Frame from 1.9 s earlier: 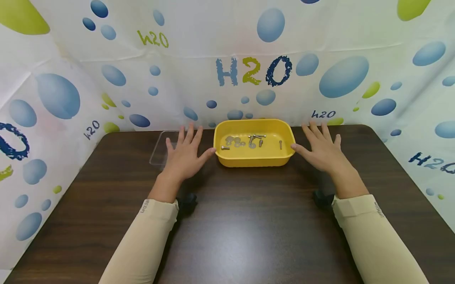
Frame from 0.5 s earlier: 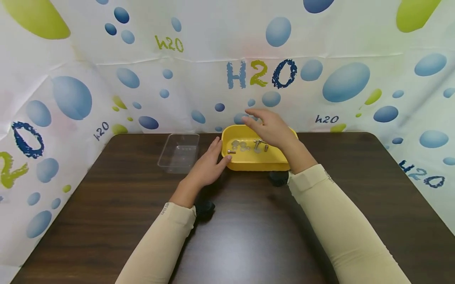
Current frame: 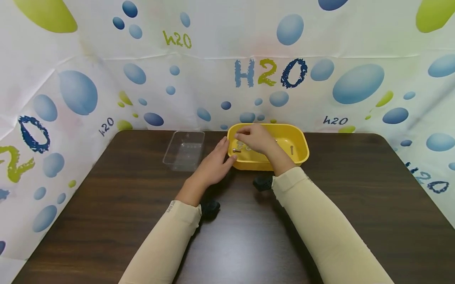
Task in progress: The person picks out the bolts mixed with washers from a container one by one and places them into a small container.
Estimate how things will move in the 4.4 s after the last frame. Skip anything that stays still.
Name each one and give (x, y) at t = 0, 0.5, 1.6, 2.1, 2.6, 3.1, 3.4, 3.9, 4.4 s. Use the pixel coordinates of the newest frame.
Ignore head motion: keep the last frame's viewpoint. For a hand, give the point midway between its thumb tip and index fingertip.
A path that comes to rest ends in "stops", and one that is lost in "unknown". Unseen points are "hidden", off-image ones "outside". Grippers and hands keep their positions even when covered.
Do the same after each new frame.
short silver bolt: (237, 151) (237, 151) (235, 154) (239, 145) (238, 141) (237, 139) (237, 135) (237, 130) (232, 128)
right hand: (231, 134) (230, 145) (230, 155) (229, 145) (230, 143) (228, 141) (228, 137) (228, 132) (223, 130)

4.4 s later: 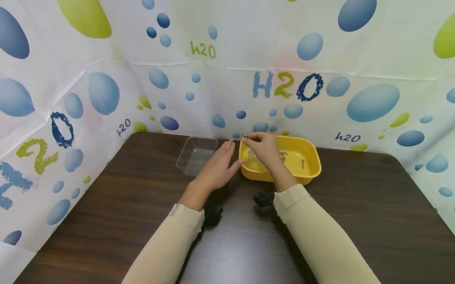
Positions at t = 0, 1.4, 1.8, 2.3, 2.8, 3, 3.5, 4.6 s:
short silver bolt: (246, 136) (197, 148) (192, 154) (189, 160) (189, 162) (188, 163) hidden (203, 165)
left hand: (233, 152) (179, 154) stops
right hand: (239, 138) (193, 150) (187, 157) (185, 163) (184, 163) (183, 164) (182, 164) (195, 152)

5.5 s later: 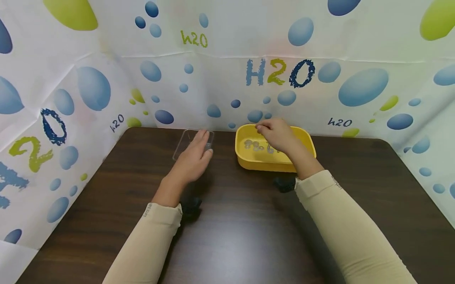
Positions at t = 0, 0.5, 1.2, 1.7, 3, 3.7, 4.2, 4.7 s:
left hand: (205, 140) (236, 145) (237, 148) unknown
right hand: (251, 127) (279, 133) (279, 148) (277, 150) (273, 150) (273, 152) (273, 153) (271, 155)

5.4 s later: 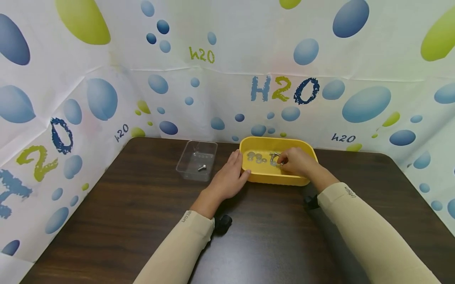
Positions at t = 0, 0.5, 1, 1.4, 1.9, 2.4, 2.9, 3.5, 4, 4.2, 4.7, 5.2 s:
short silver bolt: (281, 164) (282, 160) (282, 159) (278, 158) (269, 153) (262, 149) (245, 147) (227, 149) (213, 153) (208, 154) (198, 161) (194, 168)
right hand: (274, 166) (276, 164) (276, 163) (273, 161) (263, 157) (256, 152) (239, 151) (222, 152) (208, 155) (203, 157) (193, 163) (189, 170)

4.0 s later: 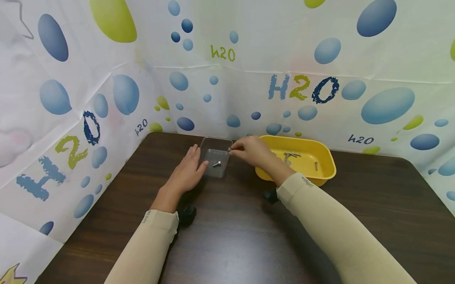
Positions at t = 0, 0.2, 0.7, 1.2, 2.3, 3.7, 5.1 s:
short silver bolt: (230, 150) (225, 151) (215, 157) (210, 163) hidden hidden (205, 163)
right hand: (224, 152) (219, 153) (209, 158) (205, 166) (207, 168) (220, 151) (303, 149)

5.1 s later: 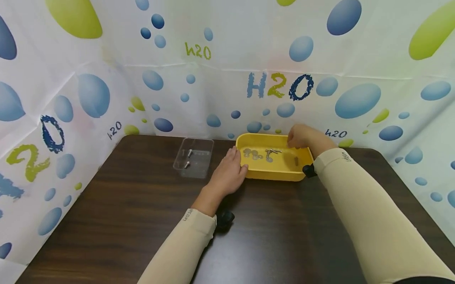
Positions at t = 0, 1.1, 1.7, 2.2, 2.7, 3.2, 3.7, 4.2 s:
slim silver bolt: (296, 161) hidden hidden hidden hidden (268, 146) (260, 145) (250, 144)
right hand: (283, 146) (287, 161) (281, 163) (284, 162) (277, 153) (262, 147) (254, 147) (244, 146)

